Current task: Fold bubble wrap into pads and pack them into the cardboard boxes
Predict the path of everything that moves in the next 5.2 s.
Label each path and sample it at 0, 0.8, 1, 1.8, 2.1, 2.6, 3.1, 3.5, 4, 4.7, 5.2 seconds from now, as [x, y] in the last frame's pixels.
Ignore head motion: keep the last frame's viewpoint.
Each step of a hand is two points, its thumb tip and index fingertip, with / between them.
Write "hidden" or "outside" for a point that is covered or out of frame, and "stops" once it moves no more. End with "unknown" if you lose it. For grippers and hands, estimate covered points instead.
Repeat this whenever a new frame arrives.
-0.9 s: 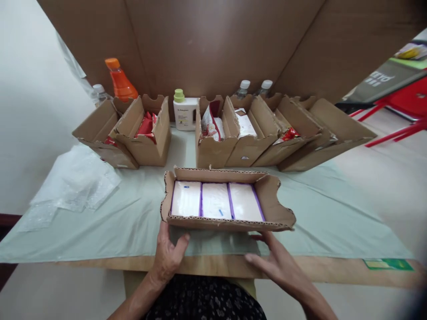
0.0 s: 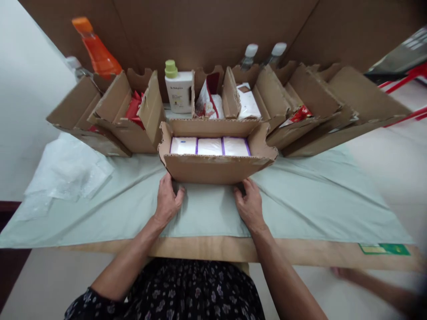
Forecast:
cardboard box with white and purple tissue packs: [212, 156] [208, 163] stops
long bubble wrap sheet: hidden [68, 171] [75, 171] [158, 234] [194, 270] [213, 242] [222, 227] [207, 219] [201, 231] [202, 243] [206, 239]
left hand: [181, 188]/[177, 175] [111, 199]/[112, 190] [84, 175]/[64, 164] [148, 221]/[146, 216] [153, 228]/[156, 214] [186, 238]/[188, 217] [166, 223]/[173, 215] [165, 233]/[165, 210] [154, 224]/[158, 222] [147, 208]/[149, 209] [174, 225]/[167, 200]
right hand: [236, 189]/[234, 177] [221, 230]/[220, 224] [221, 229]/[221, 224] [176, 250]/[177, 232] [221, 261]/[206, 250] [258, 263]/[231, 233] [293, 243]/[277, 206] [247, 235]/[244, 219] [247, 228]/[240, 225] [268, 227]/[267, 222] [247, 224]/[265, 201]

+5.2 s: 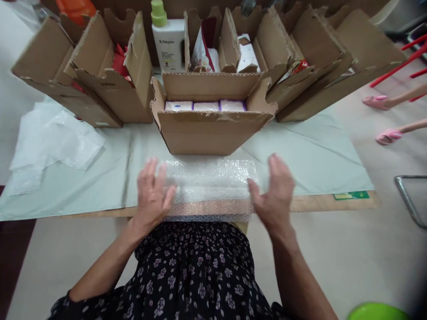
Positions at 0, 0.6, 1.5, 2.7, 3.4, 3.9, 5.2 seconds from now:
long bubble wrap sheet: [207, 188] [201, 190] [200, 190] [213, 181] stops
left hand: [175, 185]/[167, 161] [159, 190]/[148, 167] [164, 216]/[172, 197] [130, 177]/[118, 161] [108, 165]/[101, 147] [94, 158]/[90, 140] [93, 208]/[101, 194]
right hand: [243, 180]/[260, 156] [250, 193]/[262, 174] [253, 217]/[247, 205] [255, 193]/[256, 193] stops

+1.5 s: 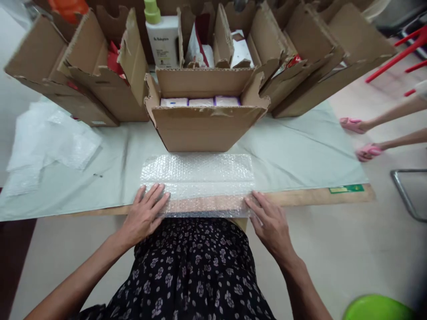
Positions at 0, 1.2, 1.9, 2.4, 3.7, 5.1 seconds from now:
long bubble wrap sheet: [199, 186] [211, 177] stops
left hand: [163, 212]/[171, 194] [129, 175]/[117, 159] [106, 163]/[99, 145] [92, 156]/[87, 138] [93, 206]/[101, 192] [97, 197]/[102, 197]
right hand: [252, 212]/[245, 200] [253, 188]/[255, 188] [252, 191]/[254, 189] [253, 189]/[254, 188] [253, 190]/[256, 190] [253, 191]/[256, 192]

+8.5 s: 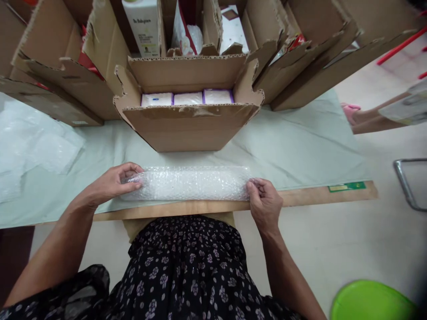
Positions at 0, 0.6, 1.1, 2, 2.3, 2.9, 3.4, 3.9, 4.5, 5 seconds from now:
long bubble wrap sheet: [192, 184] [194, 184] [190, 182] [191, 184] [190, 184] [188, 188] [159, 191] [164, 183] [163, 184] [161, 197]
left hand: [143, 184]/[142, 176] [141, 178]/[138, 157] [195, 209]/[199, 185] [164, 204]/[165, 187] [169, 206]/[172, 192] [188, 209]/[191, 189] [147, 183]/[152, 174] [145, 171]/[150, 161] [137, 179]/[134, 165] [145, 191]/[146, 187]
right hand: [248, 182]/[248, 181] [244, 177]/[252, 173] [205, 200]/[202, 183] [247, 197]/[239, 192] [248, 190]/[247, 182] [227, 195]/[232, 179] [175, 192]/[174, 186] [176, 185]/[177, 178] [184, 178]/[195, 180] [186, 192]/[186, 196]

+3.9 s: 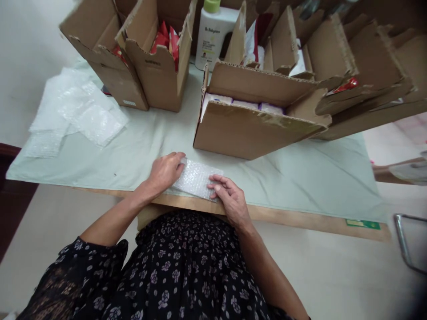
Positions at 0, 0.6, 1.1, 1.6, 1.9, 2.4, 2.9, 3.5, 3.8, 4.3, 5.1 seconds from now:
cardboard box with white and purple tissue packs: [250, 114] [250, 114] [250, 114] [250, 114] [250, 114] [250, 114] [260, 113] [233, 87] [233, 130] [198, 96] [214, 79]
long bubble wrap sheet: [196, 179] [195, 179] [202, 190] [304, 79] [266, 95] [257, 109] [223, 31] stops
left hand: [179, 162]/[184, 154] [171, 168]/[170, 155] [183, 181]/[182, 178] [236, 69]/[228, 64] [227, 87]/[224, 91] [227, 99]/[225, 91] [221, 133]/[207, 107] [193, 136]/[171, 119] [202, 174]/[182, 145] [195, 170]/[164, 143] [210, 170]/[191, 137]
right hand: [214, 183]/[211, 177] [217, 179]/[223, 183] [232, 191]/[234, 195] [393, 87]/[412, 77] [307, 102]/[321, 109] [294, 113]/[299, 110] [285, 147]/[295, 123] [255, 133]/[285, 91] [265, 156]/[286, 124] [234, 85]/[243, 59] [226, 117]/[224, 105]

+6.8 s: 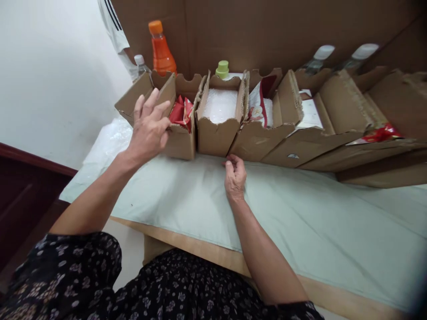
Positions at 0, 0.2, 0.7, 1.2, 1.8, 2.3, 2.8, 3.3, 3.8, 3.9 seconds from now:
cardboard box with red snack bags: [179, 118] [179, 159] [210, 189] [254, 171] [259, 167] stops
squarish bubble wrap sheet: [129, 157] [129, 157] [129, 157] [129, 157] [126, 153] [120, 178] [202, 238] [223, 240] [228, 239] [229, 240]
left hand: [170, 130]/[174, 129] [190, 183]/[195, 188] [150, 173]/[147, 155] [196, 179]/[197, 161] [134, 164]/[134, 164] [116, 170]/[115, 174] [198, 219]/[197, 224] [206, 189]/[219, 181] [204, 234]/[210, 232] [200, 225]/[207, 219]
right hand: [228, 161]/[228, 156] [233, 158]/[231, 155] [252, 212]/[251, 201] [275, 193]/[278, 199] [276, 194]/[275, 199] [276, 199]/[276, 200] [212, 250]/[233, 219] [248, 241]/[246, 230] [264, 259]/[270, 243] [268, 253]/[273, 240]

